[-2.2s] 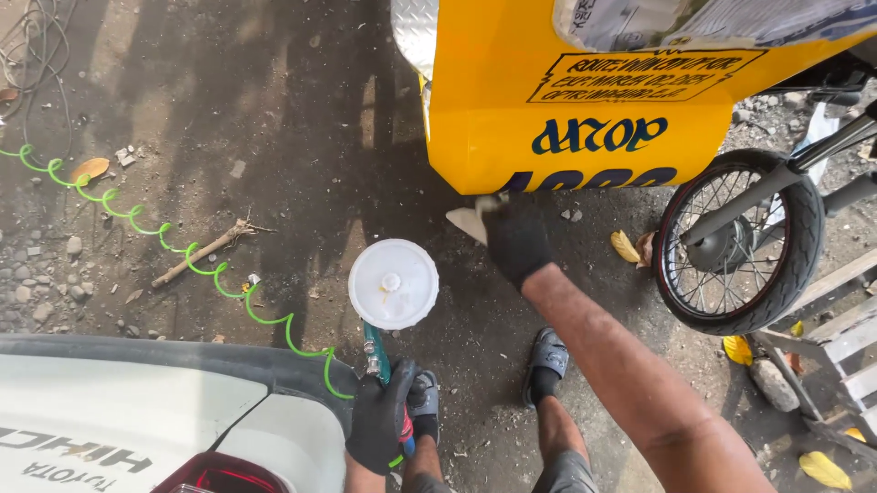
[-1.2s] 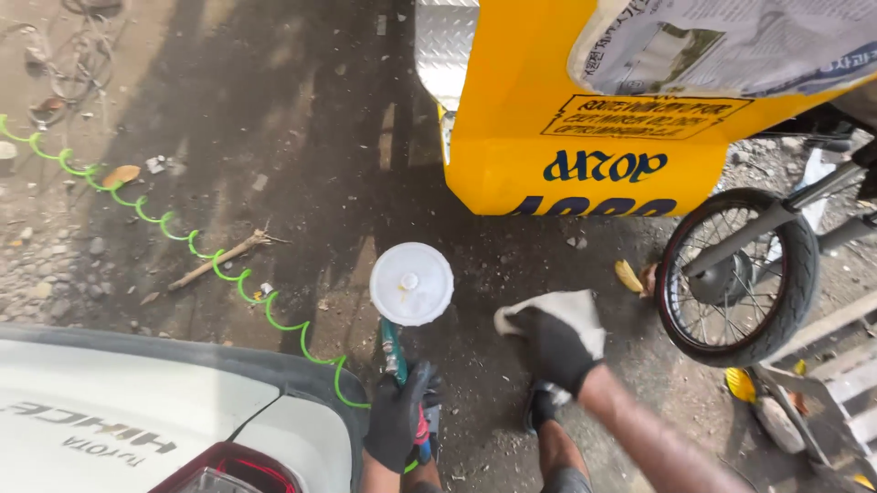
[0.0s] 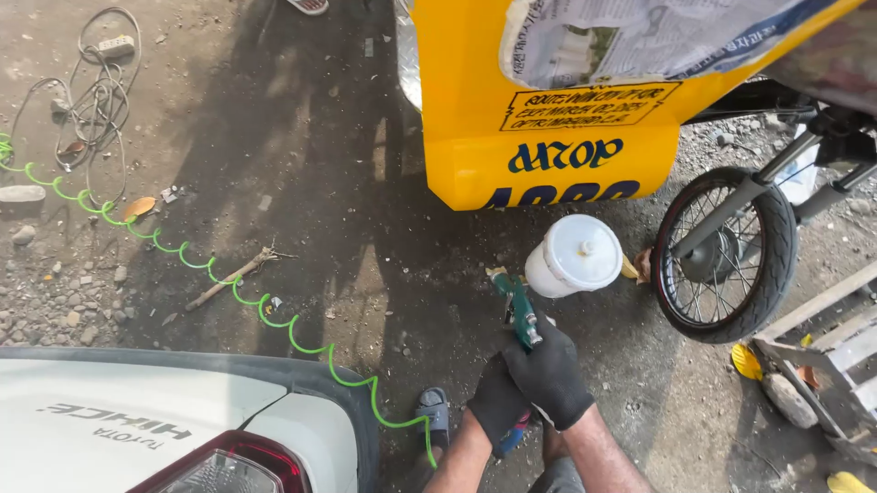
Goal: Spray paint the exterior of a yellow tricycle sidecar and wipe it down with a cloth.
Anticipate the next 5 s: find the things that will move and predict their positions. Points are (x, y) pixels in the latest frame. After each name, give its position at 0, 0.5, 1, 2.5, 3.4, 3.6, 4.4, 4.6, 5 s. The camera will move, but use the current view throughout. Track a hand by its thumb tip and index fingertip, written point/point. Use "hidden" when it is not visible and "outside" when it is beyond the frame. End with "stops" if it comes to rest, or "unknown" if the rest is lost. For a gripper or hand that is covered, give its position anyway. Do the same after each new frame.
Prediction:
teal spray gun with white cup: (548, 281) (600, 260) (550, 257) (260, 178) (559, 215) (523, 225) (416, 197) (361, 180) (350, 187)
white wiping cloth: (465, 348) (447, 350) (436, 381) (354, 255) (544, 383) (538, 389) (459, 330) (428, 313) (421, 310)
green coiled air hose: (212, 271) (238, 257) (215, 293) (171, 173) (221, 236) (213, 236) (200, 226) (168, 215) (168, 191)
left hand: (543, 375)/(538, 351) (439, 338)/(439, 332) (434, 394)/(424, 382) (339, 248)/(334, 250) (562, 338)/(552, 323) (553, 348)/(538, 331) (458, 315)/(455, 306) (422, 303)/(417, 292) (394, 300)/(387, 302)
right hand: (508, 341)/(513, 321) (549, 312)/(553, 289) (506, 324)/(504, 312) (593, 346)/(596, 338) (524, 272)/(523, 261) (490, 289)/(487, 270) (485, 327)/(469, 299) (460, 295)/(444, 279) (455, 283)/(453, 306)

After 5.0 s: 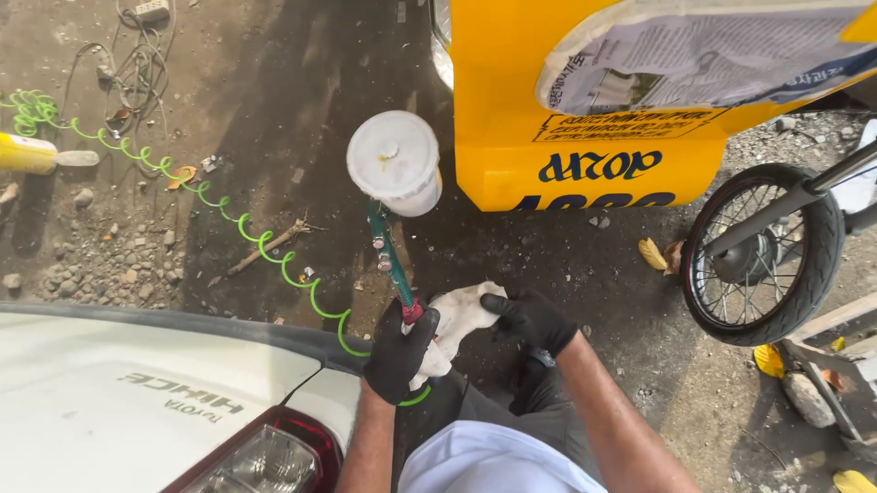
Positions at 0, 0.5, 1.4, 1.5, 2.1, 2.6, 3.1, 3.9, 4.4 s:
teal spray gun with white cup: (392, 203) (379, 201) (402, 189) (395, 193) (398, 177) (408, 169) (397, 181) (398, 167) (389, 167)
white wiping cloth: (455, 322) (468, 303) (474, 299) (478, 287) (488, 253) (487, 246) (491, 250) (487, 242) (478, 242)
green coiled air hose: (223, 210) (218, 228) (258, 218) (271, 211) (275, 188) (276, 180) (260, 205) (257, 186) (255, 185)
left hand: (432, 316)/(425, 317) (436, 313)/(436, 295) (460, 282)/(457, 263) (466, 270)/(464, 253) (476, 235)/(479, 237) (478, 234)/(477, 234) (467, 249)/(467, 254) (467, 235)/(468, 238) (457, 238)/(459, 242)
right hand: (489, 295)/(484, 314) (497, 282)/(484, 278) (484, 248)/(489, 227) (494, 233)/(502, 210) (503, 203)/(517, 176) (496, 206)/(505, 177) (505, 216)/(513, 205) (515, 191)/(516, 189) (494, 195)/(490, 199)

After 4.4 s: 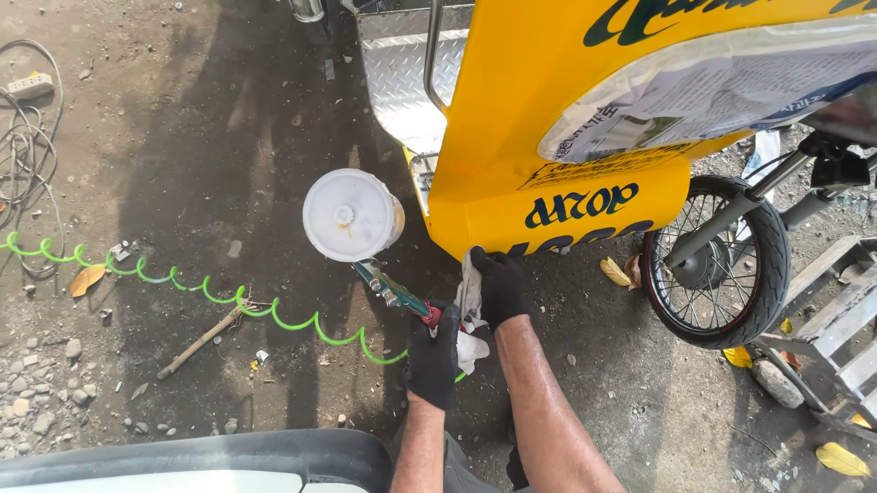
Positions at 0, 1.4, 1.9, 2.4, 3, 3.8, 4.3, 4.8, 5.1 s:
teal spray gun with white cup: (364, 244) (381, 223) (371, 216) (336, 263) (541, 341) (610, 359) (422, 436) (346, 423) (373, 419)
white wiping cloth: (469, 308) (483, 304) (474, 298) (427, 357) (458, 446) outside outside outside (514, 471)
green coiled air hose: (206, 289) (214, 291) (213, 280) (145, 332) (213, 409) (223, 468) (210, 427) (146, 394) (175, 395)
left hand: (451, 313)/(452, 315) (465, 290)/(465, 287) (457, 286)/(457, 279) (406, 347)/(400, 342) (536, 449)/(516, 421) outside (461, 475)/(469, 436) (422, 441)/(429, 434) (435, 435)/(453, 426)
right hand: (474, 253)/(469, 256) (497, 259)/(490, 259) (490, 255)/(481, 250) (418, 322)/(434, 318) (496, 407)/(496, 381) (550, 405)/(551, 398) outside/(422, 456) outside/(516, 479) outside/(541, 484)

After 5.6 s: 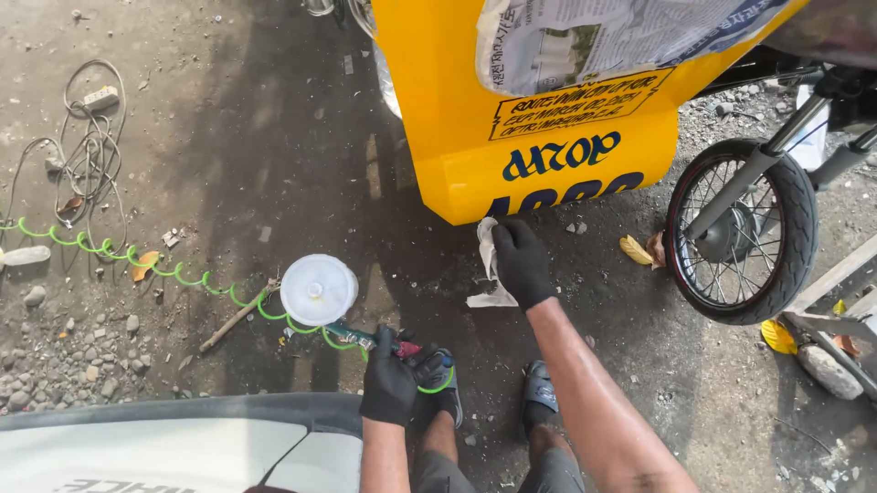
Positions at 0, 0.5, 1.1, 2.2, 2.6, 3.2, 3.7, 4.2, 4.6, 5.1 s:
teal spray gun with white cup: (332, 312) (326, 300) (312, 299) (307, 300) (300, 300) (316, 305) (312, 296) (303, 301) (315, 305) (329, 310)
white wiping cloth: (489, 267) (463, 249) (440, 250) (456, 238) (431, 240) (476, 284) (454, 237) (457, 244) (499, 355) (556, 370)
green coiled air hose: (203, 281) (211, 257) (203, 255) (189, 262) (185, 255) (192, 258) (180, 256) (184, 263) (190, 262) (187, 284)
left hand: (381, 329)/(406, 333) (367, 317)/(385, 316) (358, 318)/(369, 313) (348, 321)/(356, 317) (346, 323)/(356, 321) (350, 325)/(360, 324) (347, 321)/(364, 323) (343, 323)/(353, 321) (362, 321)/(372, 316) (365, 340)/(381, 340)
right hand: (499, 229)/(502, 225) (489, 199)/(489, 204) (450, 214)/(450, 219) (471, 206)/(478, 182) (433, 246)/(436, 224) (471, 256)/(479, 254) (456, 191)/(469, 203) (462, 208)/(472, 217) (485, 298)/(494, 285) (552, 344)/(558, 327)

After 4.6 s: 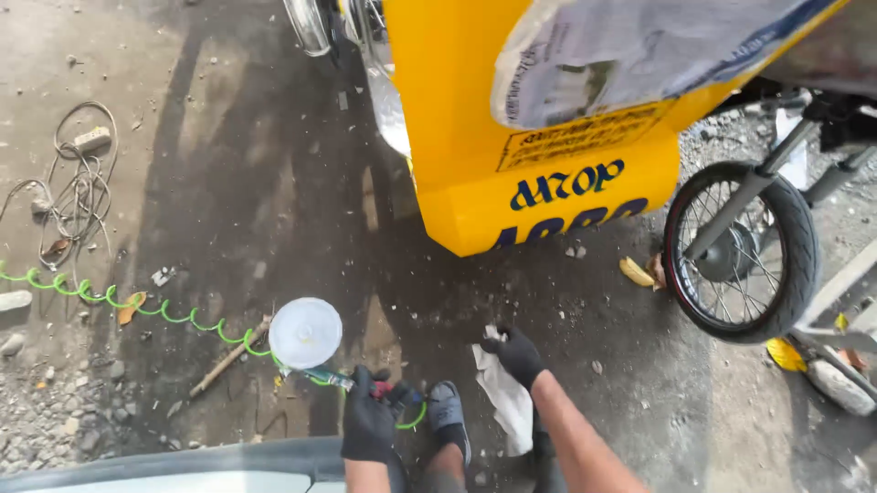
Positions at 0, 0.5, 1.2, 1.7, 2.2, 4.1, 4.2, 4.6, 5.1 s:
teal spray gun with white cup: (318, 353) (332, 359) (345, 379) (343, 343) (355, 359) (453, 394) (442, 408) (420, 435) (271, 407)
white wiping cloth: (504, 394) (563, 408) (484, 309) (589, 373) (677, 426) hidden hidden (569, 367) (323, 280)
green coiled air hose: (192, 318) (189, 341) (172, 367) (174, 342) (209, 333) (251, 398) (256, 409) (190, 438) (26, 418)
left hand: (366, 368)/(375, 362) (370, 389)/(385, 387) (383, 404)/(414, 412) (377, 373)/(396, 378) (399, 389)/(415, 387) (488, 424)/(495, 424) (475, 437)/(490, 440) (444, 468)/(458, 467) (296, 451)/(317, 450)
right hand: (487, 336)/(495, 323) (557, 382)/(562, 364) (467, 290)/(462, 255) unknown

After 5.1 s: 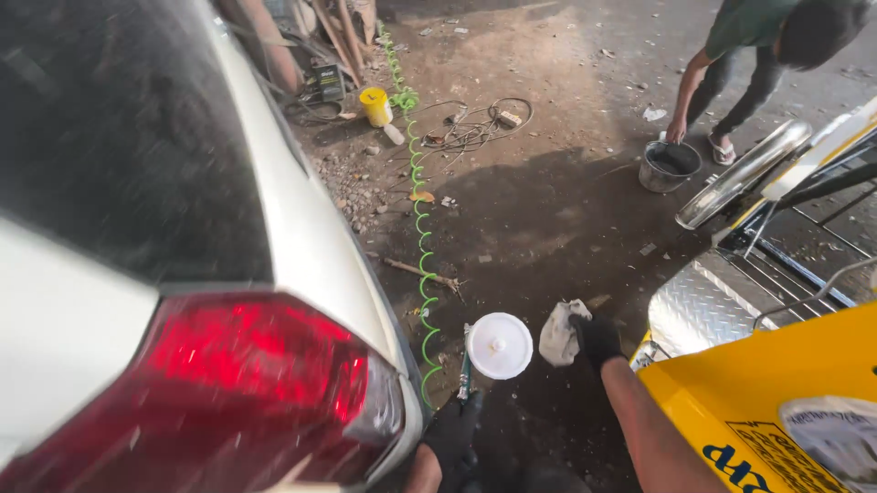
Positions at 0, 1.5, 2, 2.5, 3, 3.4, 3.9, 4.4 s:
teal spray gun with white cup: (489, 360) hidden hidden hidden (580, 254) (509, 407) (540, 433) (536, 466)
white wiping cloth: (562, 333) (634, 168) (654, 127) hidden hidden hidden hidden hidden
green coiled air hose: (422, 236) hidden hidden hidden hidden (489, 256) (495, 263) (507, 283)
right hand: (572, 317)/(576, 321) (651, 156)/(655, 161) (661, 122)/(662, 126) (610, 139)/(628, 145) (571, 196)/(567, 215) (526, 344)/(521, 370) (533, 375)/(527, 379) (534, 406)/(531, 414)

